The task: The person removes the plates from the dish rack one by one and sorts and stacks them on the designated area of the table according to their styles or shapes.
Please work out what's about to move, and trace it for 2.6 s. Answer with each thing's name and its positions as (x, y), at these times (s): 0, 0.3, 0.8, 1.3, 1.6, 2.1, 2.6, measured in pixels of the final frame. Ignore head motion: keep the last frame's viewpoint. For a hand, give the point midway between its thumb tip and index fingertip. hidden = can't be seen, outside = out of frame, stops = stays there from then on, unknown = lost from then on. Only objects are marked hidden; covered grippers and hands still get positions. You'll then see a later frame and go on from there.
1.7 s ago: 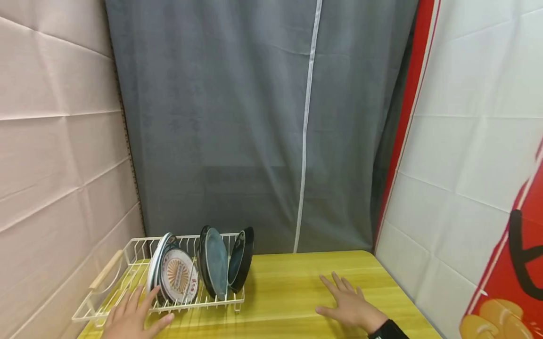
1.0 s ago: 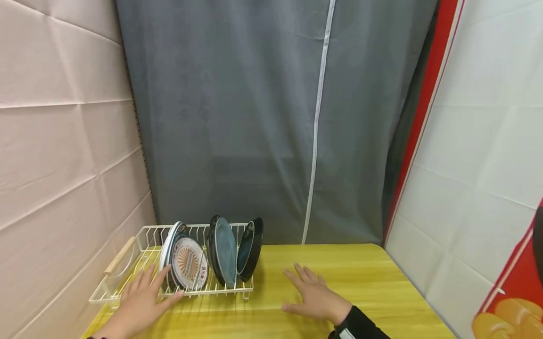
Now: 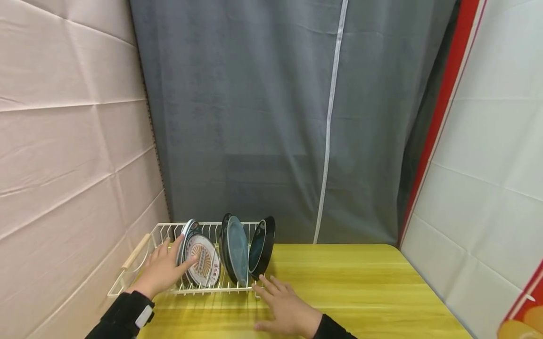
white plate with watermelon pattern: (183, 240) (183, 240) (185, 235) (178, 233) (173, 231) (166, 235) (144, 220)
left hand: (188, 248) (184, 241) (181, 238) (171, 237) (159, 235) (139, 224) (96, 214)

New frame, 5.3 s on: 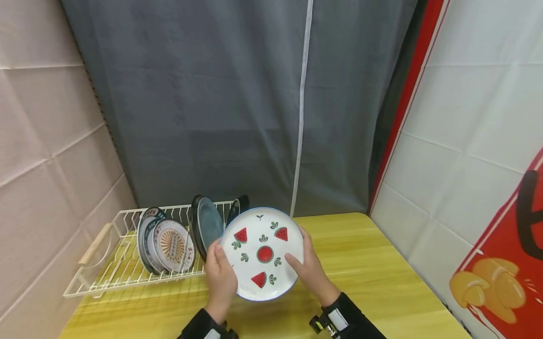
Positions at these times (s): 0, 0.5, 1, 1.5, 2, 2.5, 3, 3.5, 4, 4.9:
white plate with watermelon pattern: (263, 254) (271, 259) (274, 258) (280, 254) (299, 243) (323, 236) (348, 236) (366, 239) (369, 248) (367, 251)
left hand: (222, 242) (232, 245) (235, 244) (239, 242) (231, 250) (211, 266) (189, 272) (183, 275) stops
right hand: (291, 241) (302, 242) (306, 240) (313, 236) (334, 232) (359, 229) (385, 234) (405, 246) (409, 257) (404, 263)

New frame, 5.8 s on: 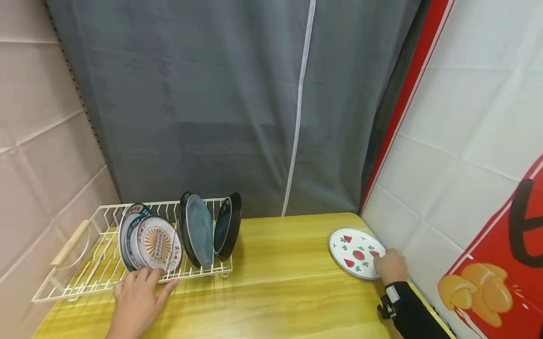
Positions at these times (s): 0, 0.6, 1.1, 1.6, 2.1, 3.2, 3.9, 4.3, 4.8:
larger white plate with teal lettered rim: (127, 227) (127, 227) (127, 227) (127, 227) (127, 227) (127, 227) (132, 227) (127, 224) (88, 195)
left hand: (170, 279) (169, 279) (170, 280) (170, 280) (171, 281) (120, 224) (121, 229) (108, 226) (54, 204)
right hand: (389, 259) (324, 241) (266, 258) (226, 273) (222, 277) stops

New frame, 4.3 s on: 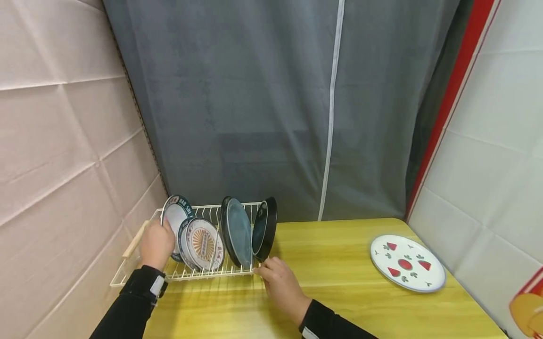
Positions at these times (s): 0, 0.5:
larger white plate with teal lettered rim: (176, 224) (147, 198)
left hand: (162, 226) (123, 206)

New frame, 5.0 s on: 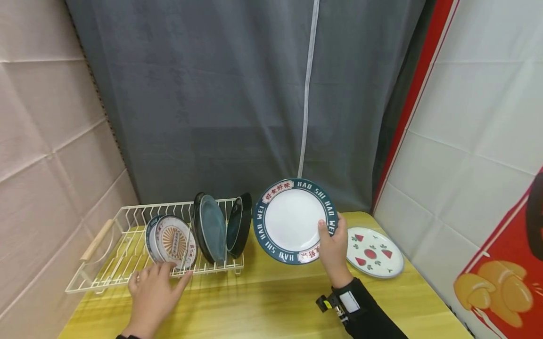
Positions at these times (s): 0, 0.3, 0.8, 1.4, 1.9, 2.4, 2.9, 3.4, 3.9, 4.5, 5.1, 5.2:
larger white plate with teal lettered rim: (295, 221) (315, 218) (349, 225) (373, 239) (372, 247) (373, 251) stops
right hand: (329, 216) (349, 216) (384, 228) (412, 247) (411, 257) (407, 262) (408, 258) (406, 249) (380, 237) (321, 234) (252, 255) (246, 259)

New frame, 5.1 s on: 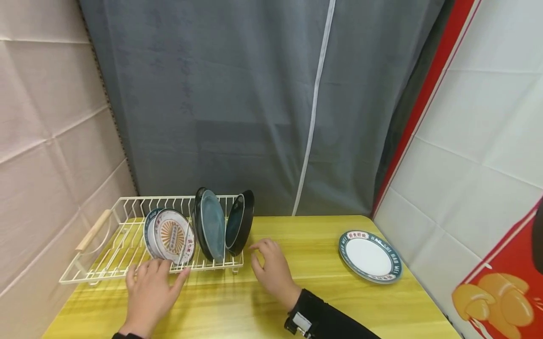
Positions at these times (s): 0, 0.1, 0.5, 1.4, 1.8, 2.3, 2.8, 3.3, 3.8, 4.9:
smaller white plate with teal lettered rim: (150, 232) (150, 232) (150, 232) (150, 232) (150, 232) (153, 230) (151, 225) (133, 204) (153, 206) (221, 247)
right hand: (252, 255) (245, 258) (233, 268) (237, 270) (237, 271) (236, 271) (237, 272) (238, 272) (237, 271) (246, 266)

